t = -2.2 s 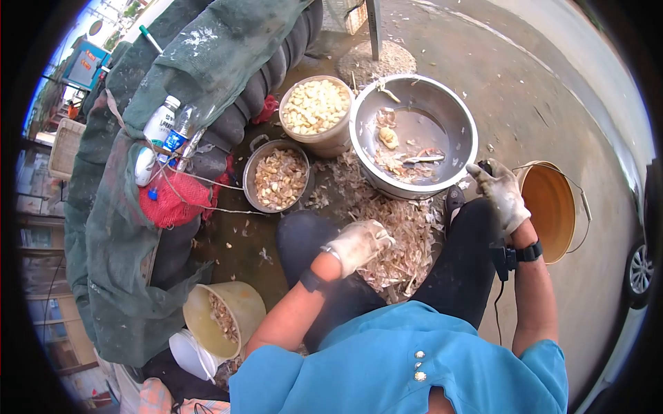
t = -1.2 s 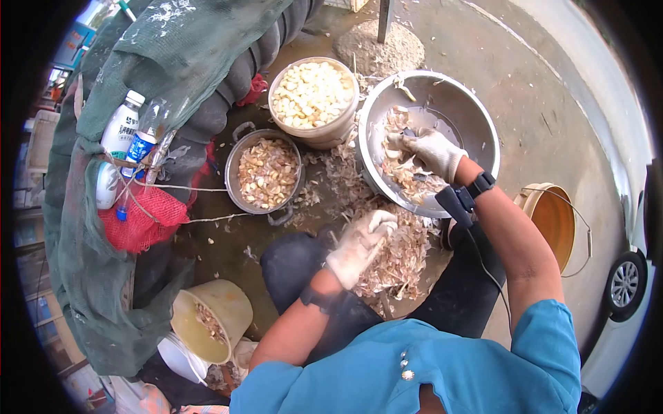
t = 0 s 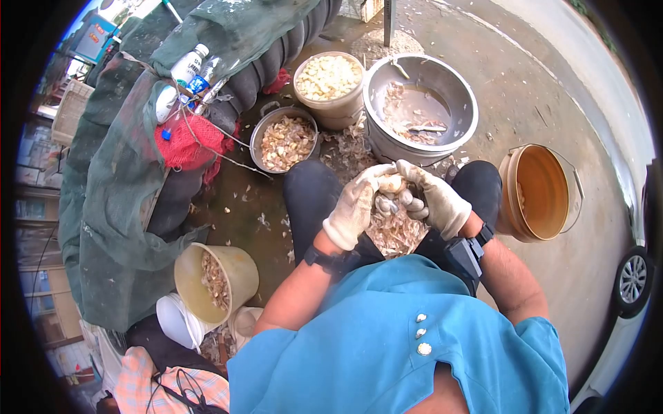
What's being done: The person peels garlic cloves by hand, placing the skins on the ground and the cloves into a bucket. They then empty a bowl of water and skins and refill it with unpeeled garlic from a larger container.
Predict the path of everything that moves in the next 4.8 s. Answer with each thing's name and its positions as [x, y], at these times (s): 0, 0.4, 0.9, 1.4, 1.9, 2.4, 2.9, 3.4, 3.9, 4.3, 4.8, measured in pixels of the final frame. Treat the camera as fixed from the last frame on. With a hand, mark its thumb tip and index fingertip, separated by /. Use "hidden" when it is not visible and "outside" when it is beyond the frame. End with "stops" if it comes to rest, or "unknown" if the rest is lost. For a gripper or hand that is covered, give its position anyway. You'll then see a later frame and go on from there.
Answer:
garlic bulb: [391, 183] [392, 191] [393, 196] [394, 195] [392, 190] [396, 192] [396, 195] [387, 196] [389, 191] [389, 197] [367, 186]
broken-off garlic bulb half: hidden hidden hidden hidden hidden hidden hidden hidden hidden [410, 191] [423, 169]
left hand: [377, 180]/[390, 166] [381, 203]/[395, 177] [397, 204]/[402, 186] [382, 193]/[397, 184] [400, 203]/[397, 178] [394, 203]/[393, 180] [393, 201]/[395, 190] [376, 181]/[389, 182] [388, 194]/[392, 192] [388, 196]/[398, 190] [363, 174]/[373, 176]
right hand: [405, 167]/[389, 178] [407, 175]/[392, 189] [408, 183]/[396, 201] [417, 177]/[402, 192] [411, 181]/[397, 195] [412, 185]/[401, 195] [406, 186]/[395, 202] [415, 175]/[392, 188] [409, 180]/[395, 195] [418, 172]/[404, 197] [422, 158]/[423, 172]

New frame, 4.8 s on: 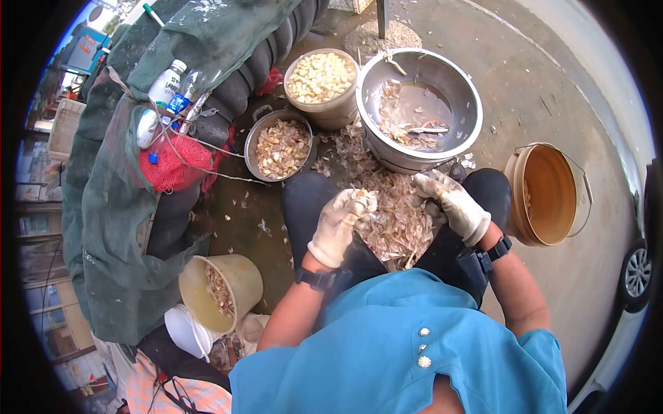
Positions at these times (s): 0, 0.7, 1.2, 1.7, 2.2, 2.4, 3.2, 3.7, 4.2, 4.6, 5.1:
garlic bulb: [363, 202] [370, 196] [366, 196] [369, 216] [370, 228] [371, 226] [374, 225] [381, 234] [376, 230] [371, 233] [371, 238]
broken-off garlic bulb half: [422, 186] [415, 136] stops
small dark peeling knife: hidden [411, 132] hidden hidden hidden hidden [403, 223] [403, 207] [404, 211] [403, 216] [400, 220]
left hand: [356, 196]/[367, 194] [369, 194]/[378, 193] [363, 199]/[371, 187] [367, 227]/[372, 207] [368, 241]/[376, 219] [371, 241]/[376, 218] [364, 222]/[376, 215] [368, 229]/[385, 226] [379, 229]/[384, 219] [376, 232]/[383, 225] [370, 235]/[381, 232]
right hand: [420, 177]/[422, 190] [406, 142]/[416, 135] [401, 164]/[403, 167] [391, 229]/[384, 217] [390, 242]/[379, 229] [393, 237]/[382, 222] [387, 240]/[396, 227] [392, 220]/[395, 224] [391, 223]/[402, 228] [390, 226]/[399, 234] [390, 230]/[390, 236]

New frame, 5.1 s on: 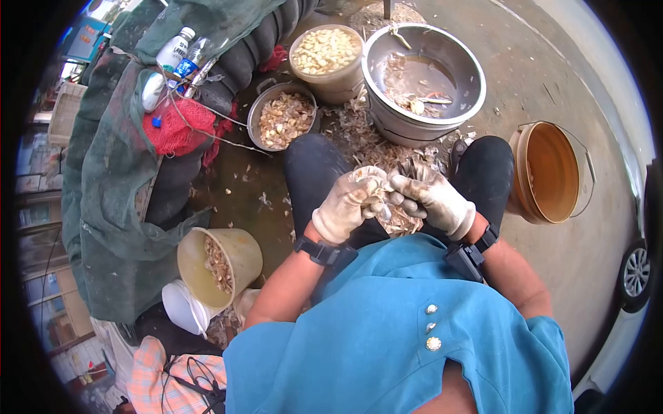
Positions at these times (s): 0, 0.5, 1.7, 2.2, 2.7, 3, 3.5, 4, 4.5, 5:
garlic bulb: [377, 188] [379, 187] [381, 194] [372, 197] [358, 193] [364, 194] [370, 188] [365, 186] [379, 193] [380, 189]
small dark peeling knife: [407, 170] [408, 166] hidden [393, 170] hidden hidden hidden [554, 147] [419, 166] [405, 175]
left hand: [376, 183]/[387, 185] [379, 174]/[385, 179] [387, 196]/[389, 192] [380, 195]/[385, 200] [356, 182]/[366, 187] [357, 187]/[368, 185] [370, 181]/[376, 182] [366, 175]/[368, 174] [370, 163]/[392, 162] [371, 176]/[387, 185]
right hand: [397, 179]/[397, 187] [396, 173]/[394, 183] [391, 177]/[390, 187] [377, 177]/[381, 186] [390, 172]/[387, 192] [391, 170]/[384, 188] [394, 170]/[387, 184] [540, 140]/[537, 140] [408, 173]/[412, 175] [391, 194]/[387, 176]

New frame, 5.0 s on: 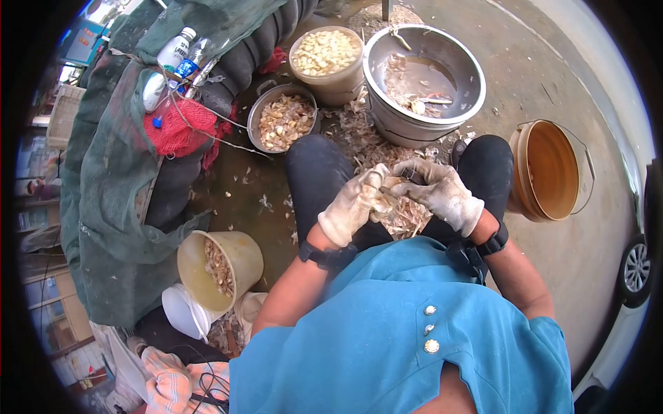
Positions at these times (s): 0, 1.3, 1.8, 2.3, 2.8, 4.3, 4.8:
small dark peeling knife: [410, 174] hidden hidden [413, 184] [407, 196] hidden [416, 168]
left hand: [376, 175]/[392, 184] [378, 172]/[394, 176] [388, 190]/[395, 178] [389, 186]/[391, 166] [389, 204]/[397, 186] [383, 201]/[388, 185] [386, 193]/[393, 197]
right hand: [397, 193]/[392, 175] [411, 192]/[401, 186] [409, 191]/[401, 190] [418, 195]/[413, 181] [407, 209]/[409, 198] [402, 207]/[399, 203] [406, 178]/[409, 183]

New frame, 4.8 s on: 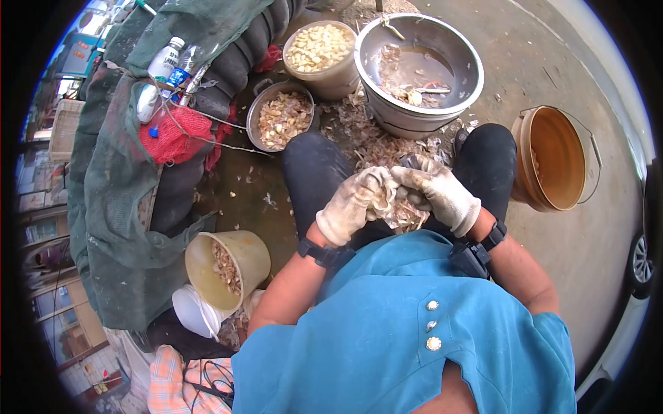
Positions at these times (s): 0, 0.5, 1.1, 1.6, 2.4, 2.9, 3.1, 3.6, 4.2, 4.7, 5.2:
garlic bulb: [383, 193] [390, 200] [391, 210] [394, 213] [388, 213] [384, 204] [378, 191] [380, 173] [394, 171] [393, 166] [398, 178]
small dark peeling knife: [409, 164] [410, 174] [410, 178] [407, 183] [416, 175] [420, 167] [422, 167] [419, 171] [415, 175] [424, 165] [419, 175]
peeled garlic clove: hidden hidden hidden hidden [404, 189] [404, 178] [408, 176] [491, 146] hidden hidden hidden
left hand: [377, 192]/[387, 194] [398, 203]/[407, 198] [394, 209]/[399, 200] [395, 221]/[395, 212] [383, 193]/[393, 199] [385, 189]/[389, 188] [387, 182]/[385, 173] [366, 156]/[387, 158] [383, 163]/[402, 160] [372, 159]/[393, 163] [391, 179]/[401, 183]
right hand: [398, 174]/[403, 179] [395, 185]/[403, 185] [400, 185]/[398, 195] [398, 191]/[394, 197] [404, 205]/[396, 181] [406, 183]/[397, 179] [411, 182]/[401, 174] [495, 148]/[491, 143] [403, 189]/[407, 170] [408, 176]/[409, 173] [398, 193]/[406, 179]

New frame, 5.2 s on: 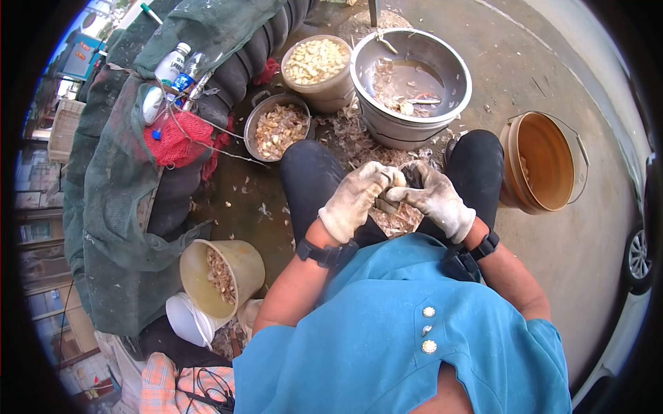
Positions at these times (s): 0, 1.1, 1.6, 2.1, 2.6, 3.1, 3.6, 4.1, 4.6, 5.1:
garlic bulb: [392, 178] [393, 175] [398, 168] [403, 169] [403, 163] [397, 169] [398, 170] [392, 170] [393, 168] [399, 175]
small dark peeling knife: [411, 176] [415, 172] [418, 166] [420, 164] [420, 166] [417, 170] [419, 167] [418, 164] [414, 168] [418, 171]
left hand: [385, 178]/[394, 183] [387, 175]/[393, 182] [387, 175]/[393, 172] [397, 179]/[399, 172] [391, 179]/[396, 157] [392, 178]/[401, 161] [395, 175]/[402, 162] [378, 162]/[393, 157] [384, 166]/[398, 161] [390, 172]/[397, 165]
right hand: [392, 192]/[399, 181] [400, 185]/[397, 183] [406, 178]/[400, 176] [407, 173]/[406, 174] [406, 177]/[403, 179] [401, 180]/[396, 180] [404, 174]/[401, 179] [406, 174]/[400, 177] [397, 175]/[397, 173] [406, 175]/[406, 178]

